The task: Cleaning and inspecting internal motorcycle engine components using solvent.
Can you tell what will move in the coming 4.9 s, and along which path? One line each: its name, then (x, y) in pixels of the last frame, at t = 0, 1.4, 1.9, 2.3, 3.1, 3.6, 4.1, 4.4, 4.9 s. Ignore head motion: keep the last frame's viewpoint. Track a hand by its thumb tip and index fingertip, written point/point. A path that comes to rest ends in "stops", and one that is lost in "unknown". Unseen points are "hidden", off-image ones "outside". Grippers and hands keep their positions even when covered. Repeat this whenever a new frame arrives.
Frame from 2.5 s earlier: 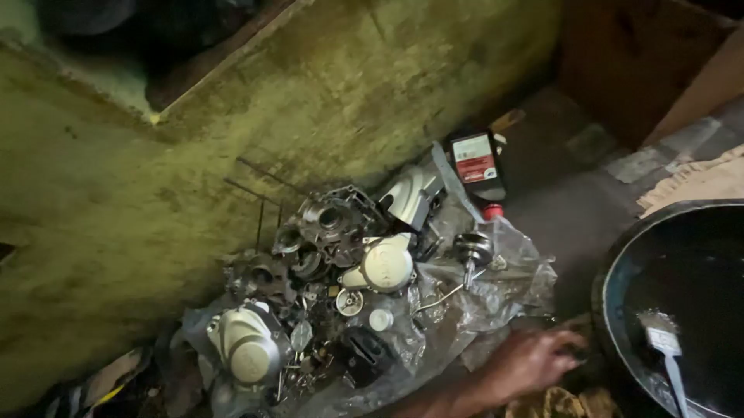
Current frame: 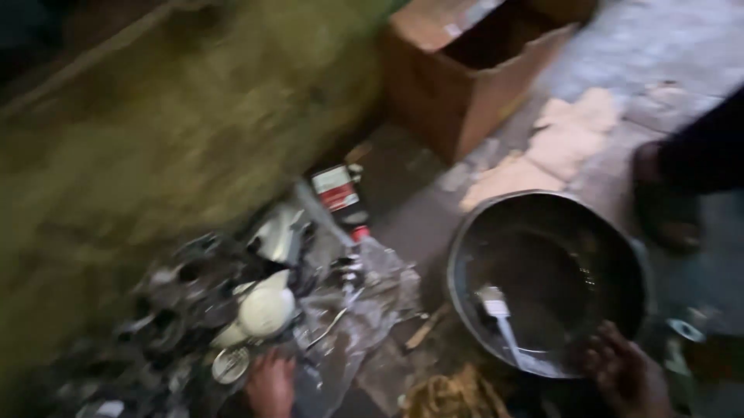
metal cylinder head with curved pipe: hidden (698, 414) (675, 416) (675, 416) outside outside outside outside outside
left hand: (293, 361)/(284, 347) (610, 384)/(622, 382) (587, 358)/(596, 355) (608, 344)/(623, 338) (491, 310)/(504, 305) (503, 313)/(527, 307) (551, 367)/(562, 367) (565, 376)/(589, 380) (598, 385)/(615, 382)
right hand: (627, 342)/(606, 329) outside outside outside outside outside outside outside outside

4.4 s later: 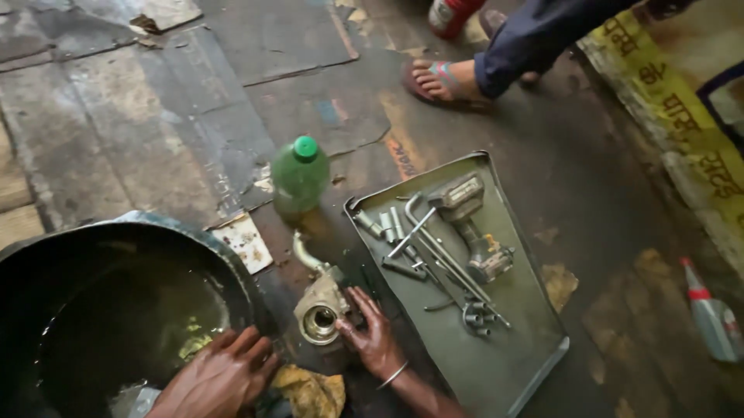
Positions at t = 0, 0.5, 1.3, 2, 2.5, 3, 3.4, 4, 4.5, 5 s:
round black solvent basin: (116, 331) (116, 331) (116, 331) (116, 331) (116, 331) (136, 353) (144, 340) (67, 314) (144, 333) (118, 351)
small cleaning brush: (139, 403) (139, 403) (139, 403) (207, 330) (187, 319) stops
left hand: (253, 386)/(267, 357) (259, 378)/(265, 353) outside (234, 366)/(217, 341) (190, 374)/(175, 349) (195, 386)/(204, 377) (143, 392)/(155, 368) (46, 391)/(52, 359) (143, 390)/(143, 369) (123, 383)/(120, 363)
right hand: (339, 323)/(352, 289) (360, 329)/(368, 299) (365, 320)/(364, 304) (285, 382)/(277, 342) (280, 366)/(282, 321) (261, 351)/(276, 345) (272, 324)/(277, 329) (253, 303)/(258, 308) (274, 332)/(279, 337) (292, 309)/(289, 307)

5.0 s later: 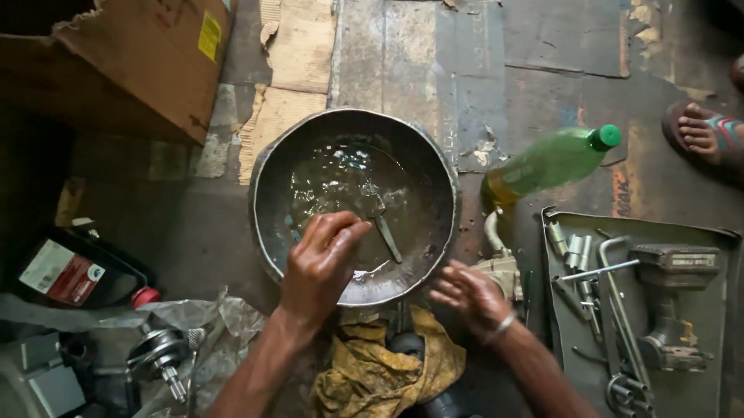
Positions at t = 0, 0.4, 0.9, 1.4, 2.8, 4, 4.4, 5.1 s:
metal cylinder head with curved pipe: (500, 280) (500, 280) (500, 280) (473, 293) (475, 288) (499, 262) (486, 259) (504, 249)
left hand: (350, 240)/(363, 224) (326, 252)/(334, 234) (348, 291)/(351, 279) (338, 299)/(343, 283) (259, 358)/(269, 341) (439, 302)/(443, 278) (425, 308)/(437, 279) (441, 309)/(440, 279)
right hand: (452, 268)/(444, 265) (546, 268)/(522, 263) (477, 272)/(460, 278) (479, 284)/(477, 270) (503, 282)/(508, 262) (475, 286)/(493, 239) (478, 284)/(449, 225) (463, 289)/(461, 222)

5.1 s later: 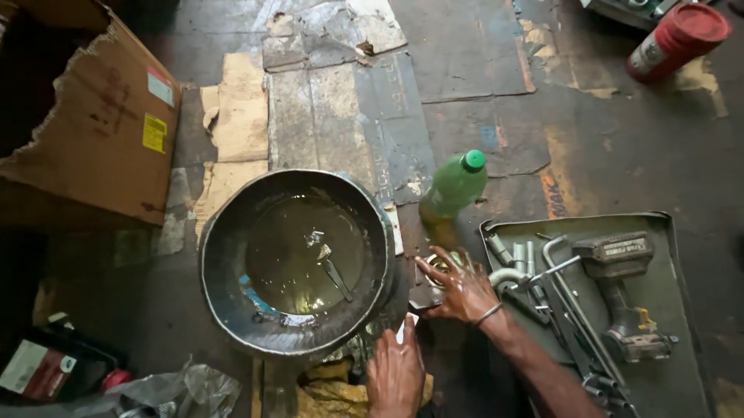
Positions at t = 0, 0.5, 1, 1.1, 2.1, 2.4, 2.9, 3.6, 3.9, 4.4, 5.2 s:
metal cylinder head with curved pipe: (435, 283) (445, 291) (454, 300) (453, 303) (453, 300) (452, 299) (452, 301) (449, 301) (452, 302) (455, 307) (453, 301)
left hand: (410, 345)/(406, 316) (413, 336)/(413, 317) (424, 335)/(422, 314) (422, 329)/(422, 309) (428, 337)/(427, 321) (434, 334)/(430, 323) (429, 328)/(426, 311) (424, 316)/(424, 299) (420, 322)/(420, 300) (426, 313)/(426, 295) (429, 323)/(426, 314)
right hand: (430, 321)/(416, 258) (454, 321)/(429, 272) (453, 336)/(430, 288) (453, 336)/(430, 290) (443, 337)/(431, 288) (440, 325)/(431, 288) (443, 335)/(431, 286) (446, 336)/(431, 281) (448, 337)/(438, 267) (454, 339)/(440, 270) (447, 337)/(439, 266)

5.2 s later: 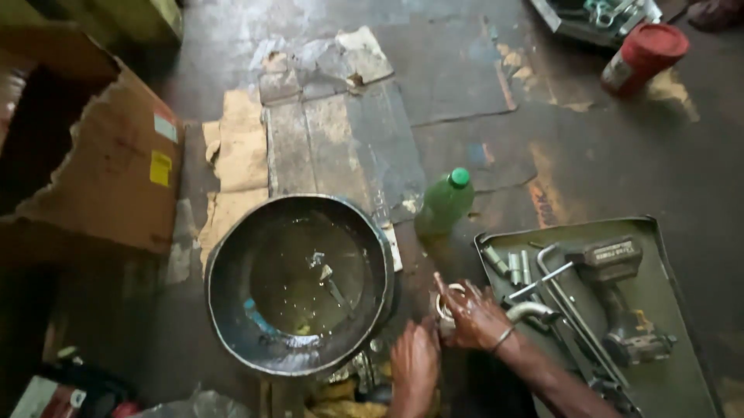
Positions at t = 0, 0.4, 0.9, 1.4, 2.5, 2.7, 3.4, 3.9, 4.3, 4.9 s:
thin metal scraper blade: hidden hidden hidden hidden (420, 340) (423, 338) (427, 342) (430, 345) (426, 344) (436, 340)
left hand: (432, 335)/(429, 327) (427, 336)/(424, 327) (416, 345)/(413, 338) (420, 342)/(417, 338) (416, 359)/(433, 334) (426, 349)/(436, 326) (426, 346)/(428, 338) (425, 355)/(426, 339) (425, 356)/(429, 333) (432, 341)/(431, 320)

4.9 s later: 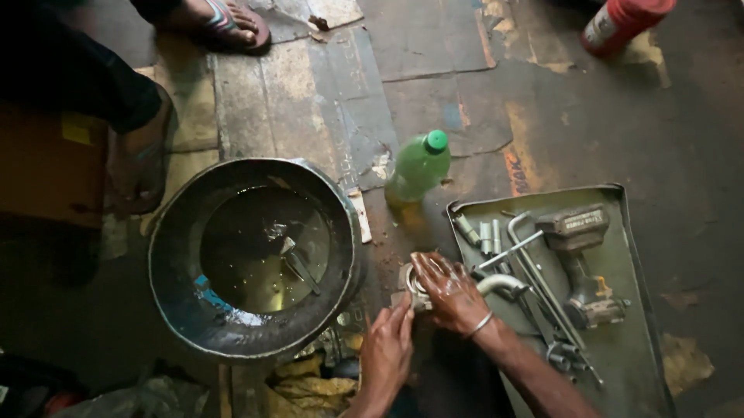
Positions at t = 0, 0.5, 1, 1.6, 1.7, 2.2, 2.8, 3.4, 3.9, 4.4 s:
thin metal scraper blade: (413, 318) (422, 314) (408, 326) (411, 320) (415, 320) (420, 314) (405, 310) (403, 315) (396, 319) (408, 313)
left hand: (409, 319)/(408, 297) (420, 327)/(419, 313) (399, 340)/(402, 316) (400, 333)/(419, 311) (404, 336)/(425, 310) (423, 325)/(424, 306) (395, 334)/(409, 302) (398, 332)/(409, 304) (397, 344)/(413, 304) (403, 335)/(416, 301)

